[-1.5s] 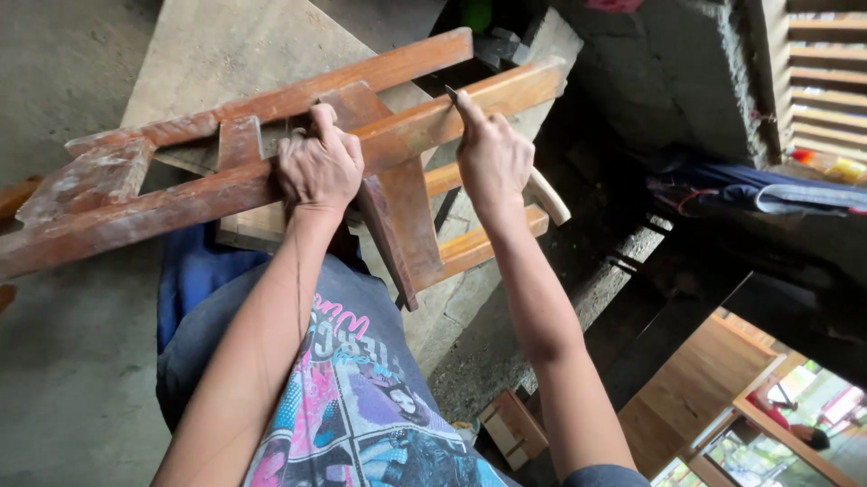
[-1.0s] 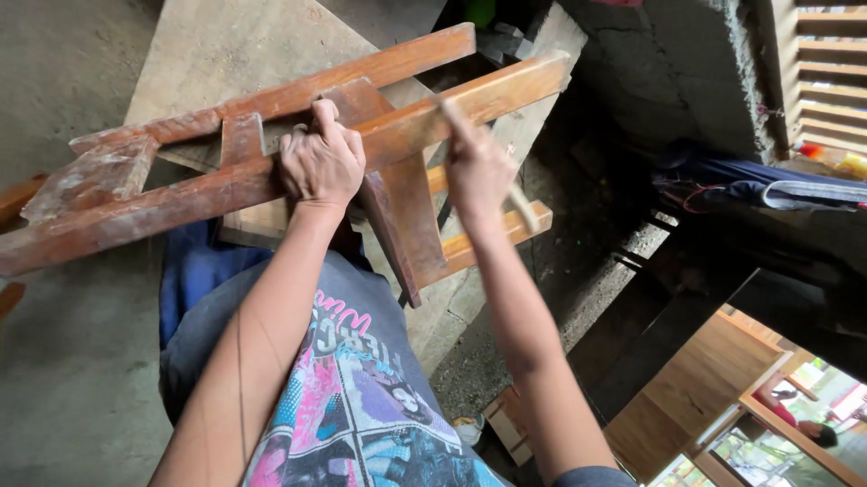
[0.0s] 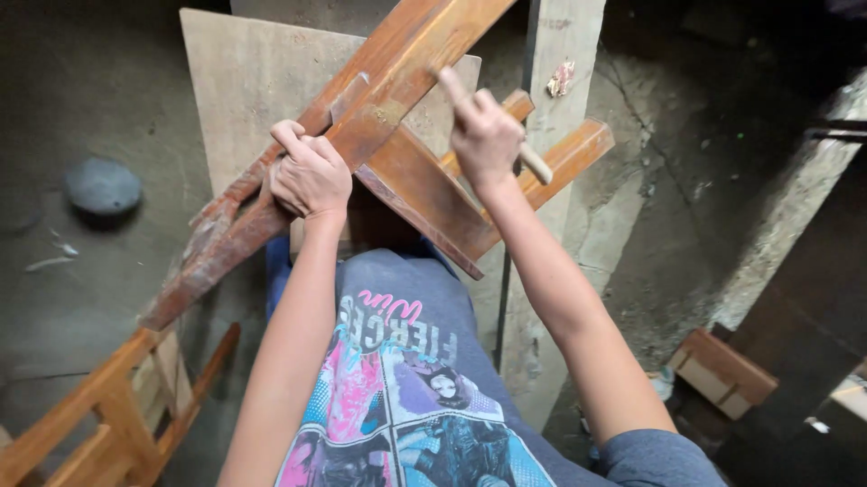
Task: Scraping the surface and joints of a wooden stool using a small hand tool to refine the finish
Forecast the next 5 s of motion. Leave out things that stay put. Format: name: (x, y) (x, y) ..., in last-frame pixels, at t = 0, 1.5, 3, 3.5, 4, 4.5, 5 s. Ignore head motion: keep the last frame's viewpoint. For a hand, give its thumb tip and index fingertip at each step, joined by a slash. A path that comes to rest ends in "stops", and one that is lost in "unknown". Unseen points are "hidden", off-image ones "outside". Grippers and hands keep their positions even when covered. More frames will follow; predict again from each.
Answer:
small wooden chair: (368, 142) (391, 148) (392, 149) (390, 149) (390, 147) (390, 148) (389, 137)
knife with pale wooden handle: (490, 127) (488, 139) (511, 128) (521, 122) (513, 99) (535, 101) (506, 107)
right hand: (466, 93)/(447, 68) (459, 111)/(440, 83) (484, 98)/(467, 64) (495, 87)/(483, 50) (478, 83)/(473, 55) (507, 68)/(502, 30) (488, 103)/(502, 72)

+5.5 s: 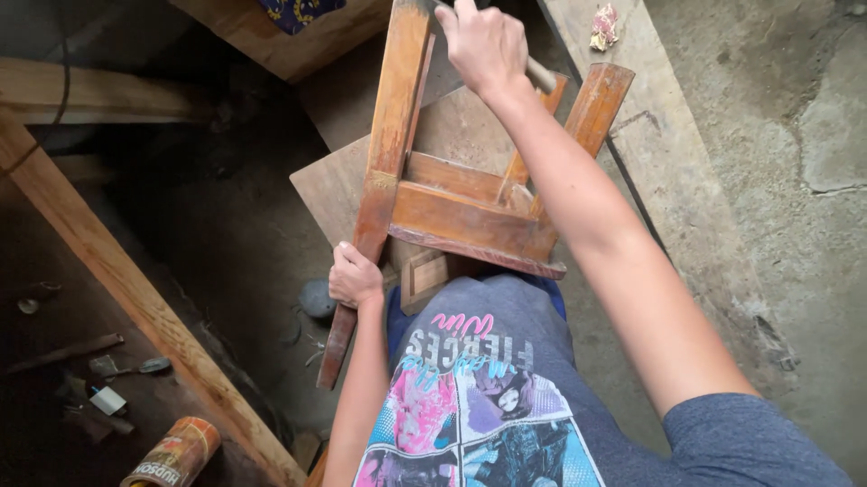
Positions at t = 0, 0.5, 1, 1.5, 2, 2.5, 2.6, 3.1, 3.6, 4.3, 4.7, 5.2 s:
knife with pale wooden handle: (490, 43) (452, 153) (453, 160) (459, 178) (471, 136) (472, 161) (471, 164) (469, 154) (486, 143) (475, 109) (476, 113) (487, 94)
right hand: (441, 13)/(463, 23) (412, 142)/(435, 147) (412, 147)/(437, 154) (420, 165)/(445, 172) (430, 122)/(453, 133) (432, 143)/(458, 156) (433, 150)/(452, 158) (430, 153)/(451, 155) (445, 133)/(471, 139) (441, 101)/(466, 112) (440, 107)/(463, 119) (451, 86)/(477, 100)

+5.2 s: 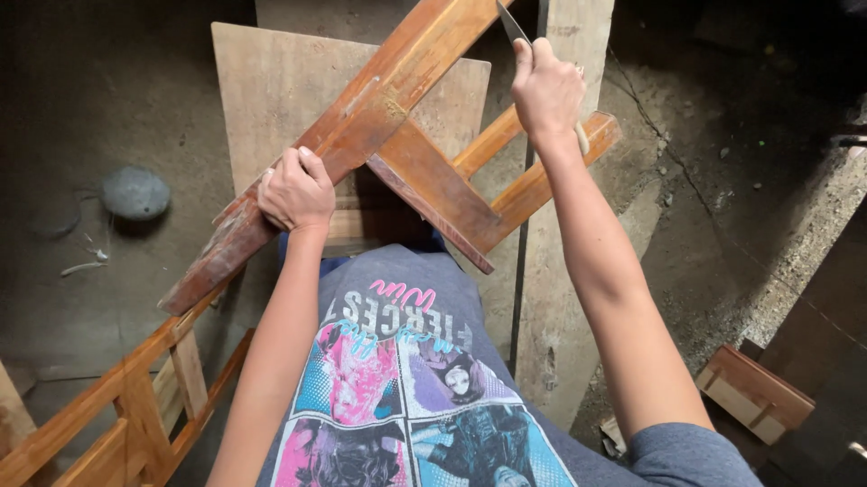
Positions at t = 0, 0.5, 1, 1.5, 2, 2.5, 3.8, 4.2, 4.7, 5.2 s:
knife with pale wooden handle: (542, 74) (535, 78) (524, 88) (496, 116) (521, 88) (516, 106) (535, 68) (495, 110) (513, 100) (525, 86)
right hand: (517, 45)/(527, 74) (511, 53)/(522, 80) (498, 59)/(513, 82) (475, 85)/(487, 109) (491, 69)/(506, 95) (490, 74)/(508, 98) (518, 55)/(518, 80) (459, 91)/(476, 105) (476, 71)/(493, 96) (495, 59)/(503, 81)

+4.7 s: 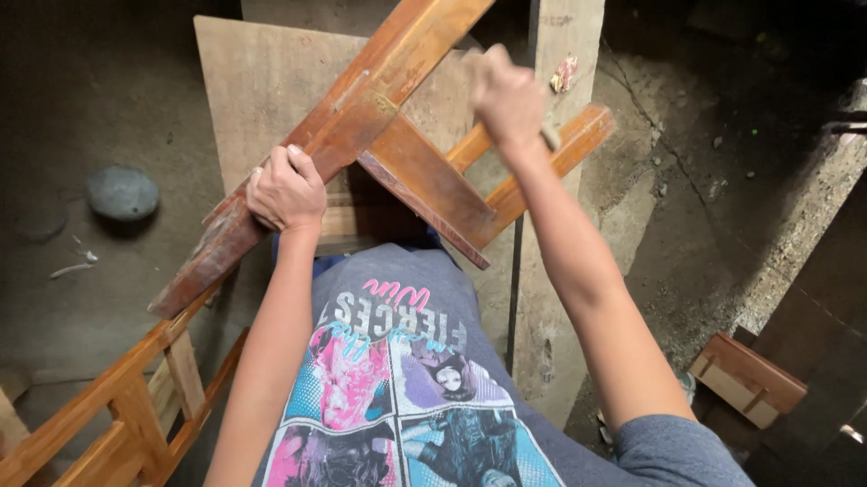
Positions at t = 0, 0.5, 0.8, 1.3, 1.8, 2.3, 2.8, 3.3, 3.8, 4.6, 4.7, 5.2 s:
knife with pale wooden handle: (507, 89) (519, 75) (485, 116) (477, 122) (478, 115) (463, 121) (461, 125) (444, 132) (460, 125) (483, 69) (470, 93) (457, 102)
right hand: (468, 60)/(486, 85) (487, 46)/(496, 70) (450, 84)/(472, 103) (452, 83)/(464, 100) (449, 82)/(462, 97) (432, 80)/(450, 100) (436, 94)/(448, 108) (422, 103)/(435, 113) (433, 102)/(449, 111) (452, 41)/(476, 63) (438, 65)/(464, 85) (426, 73)/(451, 92)

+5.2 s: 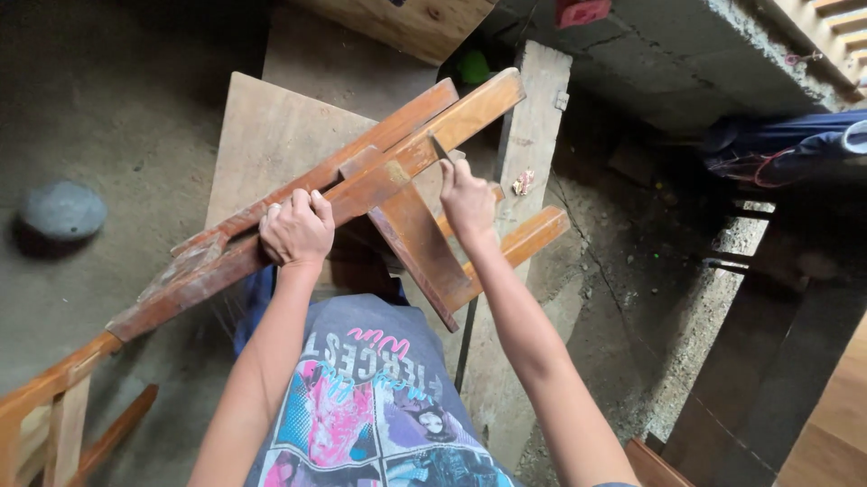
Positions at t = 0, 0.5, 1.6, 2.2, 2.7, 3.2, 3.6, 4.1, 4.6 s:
knife with pale wooden handle: (462, 189) (451, 199) (483, 173) (483, 184) (440, 233) (461, 200) (538, 132) (469, 164) (445, 201)
left hand: (314, 196)/(309, 210) (315, 196)/(308, 210) (314, 195)/(308, 211) (314, 196)/(308, 212) (331, 195)/(324, 177) (430, 144)/(416, 142) (508, 75)/(492, 72) (453, 109)/(434, 107) (341, 187)/(331, 199)
right hand: (442, 164)/(458, 181) (433, 178)/(446, 191) (460, 155)/(476, 173) (456, 161)/(474, 177) (411, 210)/(421, 225) (448, 197)/(458, 215) (529, 110)/(530, 151) (461, 161)/(471, 192) (434, 208)/(450, 222)

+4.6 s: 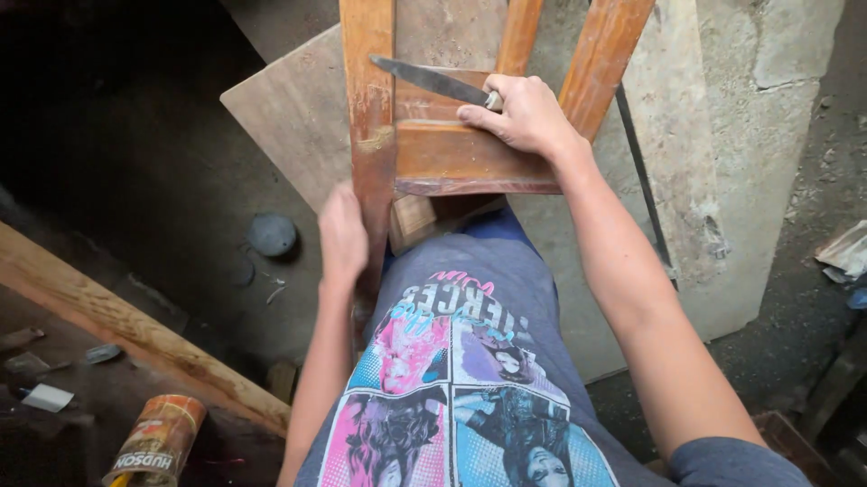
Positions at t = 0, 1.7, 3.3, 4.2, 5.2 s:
small wooden chair: (396, 156) (435, 183) (430, 145) (432, 141) (439, 140)
knife with pale wooden handle: (467, 93) (505, 11) hidden (459, 64) hidden
left hand: (346, 189)/(355, 191) outside/(401, 7) (399, 135)/(390, 143) (428, 135)/(381, 140) (430, 131)/(382, 137)
right hand: (458, 117)/(493, 110) (482, 36)/(514, 72) outside/(486, 11) (439, 51)/(474, 68) unknown

